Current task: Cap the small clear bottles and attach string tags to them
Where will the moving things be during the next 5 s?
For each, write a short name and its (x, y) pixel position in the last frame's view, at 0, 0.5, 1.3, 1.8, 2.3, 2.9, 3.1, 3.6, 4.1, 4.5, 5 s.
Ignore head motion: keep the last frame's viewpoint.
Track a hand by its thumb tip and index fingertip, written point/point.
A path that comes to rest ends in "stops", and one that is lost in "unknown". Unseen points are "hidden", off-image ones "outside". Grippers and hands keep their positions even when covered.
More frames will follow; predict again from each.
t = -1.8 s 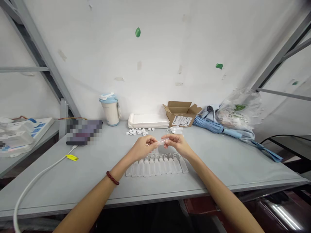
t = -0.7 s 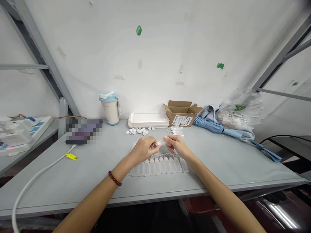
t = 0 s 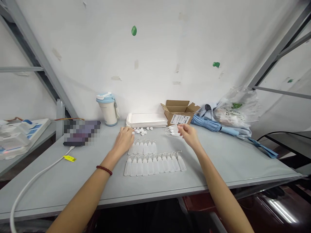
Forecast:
small clear bottle with cap and string: (175, 129) (176, 134) stops
small clear plastic bottle: (155, 148) (155, 148) (155, 148) (155, 148) (156, 149) (159, 143) (160, 140) (159, 144) stops
small white bottle cap: hidden hidden (127, 133) (136, 134) (141, 136) (147, 139) (149, 140) (152, 140) (154, 141) stops
left hand: (133, 134)/(136, 132) (125, 136)/(128, 132) (123, 136)/(127, 135) (134, 136)/(137, 134) (141, 139)/(141, 136) (150, 142)/(147, 138) (151, 141)/(148, 138) (154, 141)/(150, 137) (156, 142)/(151, 139) (157, 144)/(151, 140) (156, 141)/(154, 147)
right hand: (178, 127)/(177, 128) (179, 136)/(178, 135) (182, 137)/(180, 132) (159, 145)/(156, 145) (157, 148)/(154, 150) (159, 144)/(157, 145) (159, 143)/(159, 142) (159, 144)/(161, 144) (161, 139)/(162, 141) stops

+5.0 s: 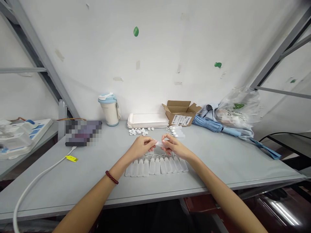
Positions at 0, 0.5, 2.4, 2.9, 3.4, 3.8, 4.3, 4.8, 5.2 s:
small clear plastic bottle: (161, 144) (161, 144) (158, 137) (158, 137) (158, 138) (158, 138) (159, 138) (159, 137) (162, 142)
small white bottle cap: (156, 143) (157, 143) (152, 138) (153, 137) (153, 139) (153, 138) (154, 139) (154, 138) (156, 143)
left hand: (158, 142)/(156, 148) (159, 142)/(157, 147) (155, 138)/(152, 140) (156, 136)/(155, 143) (155, 140)/(154, 146) (154, 135)/(154, 142) (156, 135)/(154, 146) (156, 139)/(155, 146) (160, 143)/(155, 150)

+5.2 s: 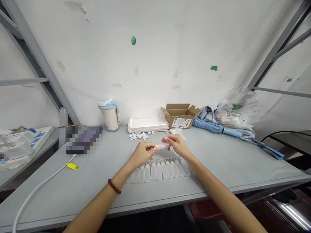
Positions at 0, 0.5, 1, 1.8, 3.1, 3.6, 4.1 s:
small clear plastic bottle: (163, 146) (158, 144) (160, 145) (179, 131) (180, 134) (182, 141) (182, 141)
small white bottle cap: (156, 148) (153, 145) (155, 147) (175, 129) (175, 133) (176, 137) (178, 141)
left hand: (161, 147)/(156, 154) (158, 143)/(151, 154) (156, 146)/(152, 154) (130, 137)/(132, 136) (130, 142)/(135, 140) (134, 140)/(137, 137) (138, 140)/(140, 137)
right hand: (164, 137)/(162, 142) (161, 141)/(158, 144) (161, 140)/(167, 146) (180, 126)/(180, 130) (180, 132)/(181, 131) (168, 138)/(167, 138) (155, 156)/(152, 156)

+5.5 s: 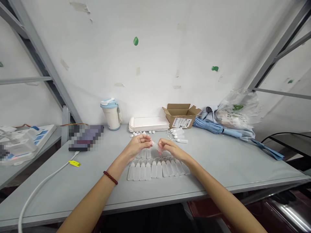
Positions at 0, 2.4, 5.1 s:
small clear plastic bottle: (160, 148) (156, 141) (155, 142)

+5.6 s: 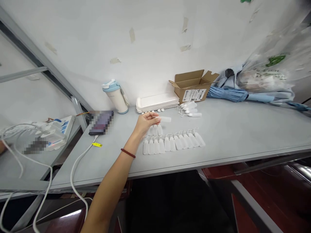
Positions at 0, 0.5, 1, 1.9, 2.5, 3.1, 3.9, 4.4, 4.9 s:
small clear plastic bottle: (165, 120) (165, 120) (168, 121) (170, 121) (170, 121) (171, 121) (169, 120) (170, 121) (171, 123)
left hand: (161, 119)/(158, 116) (162, 118)/(158, 116) (165, 120)/(164, 116) (165, 120)/(164, 114) (166, 120)/(165, 112) (167, 119)/(163, 108) (165, 119)/(164, 111) (166, 120)/(164, 113) (168, 122)/(167, 115)

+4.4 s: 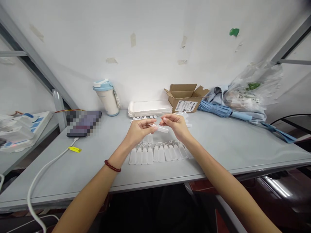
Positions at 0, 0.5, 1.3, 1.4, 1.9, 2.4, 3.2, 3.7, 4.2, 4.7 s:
small clear plastic bottle: (162, 129) (163, 131) (157, 124) (157, 124) (158, 126) (158, 123) (159, 125) stops
left hand: (158, 128)/(157, 121) (160, 130)/(159, 123) (156, 127)/(148, 108) (156, 125)/(148, 109) (155, 124)/(151, 116) (154, 118)/(153, 129) (157, 122)/(155, 133) (158, 130)/(157, 132) (156, 125)/(153, 133) (157, 125)/(154, 133)
right hand: (163, 118)/(162, 119) (160, 121)/(161, 126) (159, 123)/(159, 129) (159, 122)/(159, 128) (160, 120)/(164, 129) (160, 123)/(158, 121) (162, 120)/(162, 125) (161, 120)/(171, 128) (161, 122)/(161, 125) (161, 122)/(166, 130)

